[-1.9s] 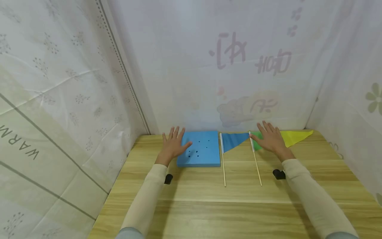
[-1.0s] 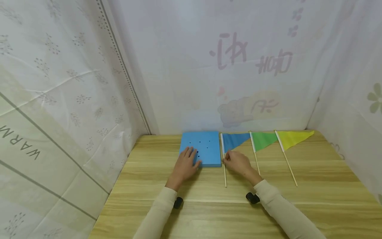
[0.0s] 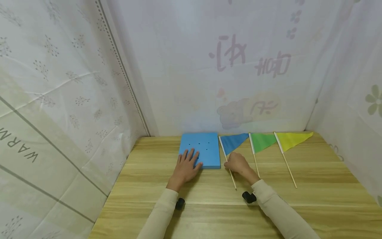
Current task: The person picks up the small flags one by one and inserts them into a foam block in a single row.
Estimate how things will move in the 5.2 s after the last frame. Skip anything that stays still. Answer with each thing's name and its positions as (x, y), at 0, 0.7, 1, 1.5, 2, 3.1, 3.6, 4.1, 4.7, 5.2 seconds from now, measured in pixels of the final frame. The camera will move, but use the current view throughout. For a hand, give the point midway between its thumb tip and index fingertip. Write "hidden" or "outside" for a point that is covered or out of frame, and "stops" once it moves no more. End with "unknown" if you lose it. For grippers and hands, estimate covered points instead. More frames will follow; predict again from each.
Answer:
small blue pennant flag: (229, 145) (228, 129) (227, 121) (219, 109) (210, 105) (190, 100) (188, 103) (186, 105) (185, 108) (185, 114)
right hand: (226, 167) (223, 155) (218, 148) (210, 140) (203, 133) (185, 126) (181, 128) (179, 129) (181, 132) (190, 130)

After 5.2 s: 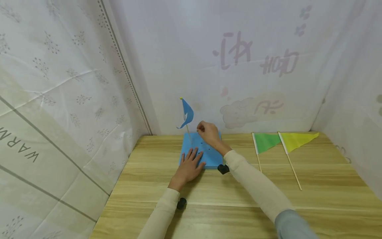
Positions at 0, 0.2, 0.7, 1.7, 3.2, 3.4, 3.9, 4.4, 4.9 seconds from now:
small green pennant flag: (261, 143) (261, 143) (261, 143) (261, 143) (258, 134) (255, 129) (252, 119) (245, 112) (231, 108)
right hand: (193, 130) (204, 128) (241, 129) (258, 164) (252, 156) (250, 153) (244, 145) (236, 139) (224, 134)

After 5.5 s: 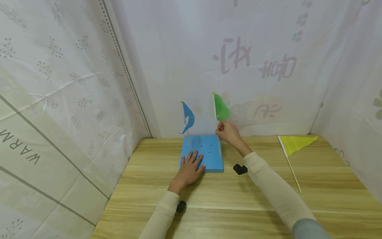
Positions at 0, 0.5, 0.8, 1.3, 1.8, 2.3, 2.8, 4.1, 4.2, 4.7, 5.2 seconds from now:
small green pennant flag: (220, 110) (213, 106) (208, 106) (204, 107) (199, 111) stops
right hand: (213, 130) (205, 126) (200, 126) (195, 127) (193, 131) (195, 131) (207, 129) (279, 149) (282, 152) (292, 165) (290, 165)

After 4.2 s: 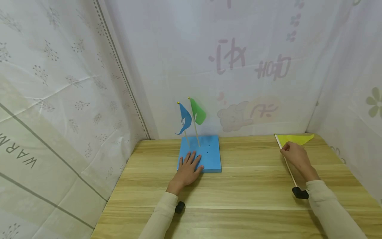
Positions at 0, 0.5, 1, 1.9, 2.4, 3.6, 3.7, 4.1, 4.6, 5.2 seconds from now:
small yellow pennant flag: (288, 140) (288, 144) (290, 145) (284, 142) (276, 137) (253, 113) (251, 111) (243, 105) (231, 100) (221, 98)
right hand: (279, 151) (288, 163) (287, 164) (280, 162) (271, 156) (247, 138) (245, 136) (235, 132) (224, 126) (212, 123)

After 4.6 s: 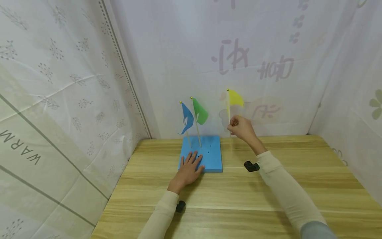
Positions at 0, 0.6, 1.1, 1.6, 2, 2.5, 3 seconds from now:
small yellow pennant flag: (233, 100) (224, 98) (215, 100) (215, 102) (212, 105) stops
right hand: (226, 126) (214, 123) (206, 124) (205, 125) (204, 129) (204, 129) (209, 130)

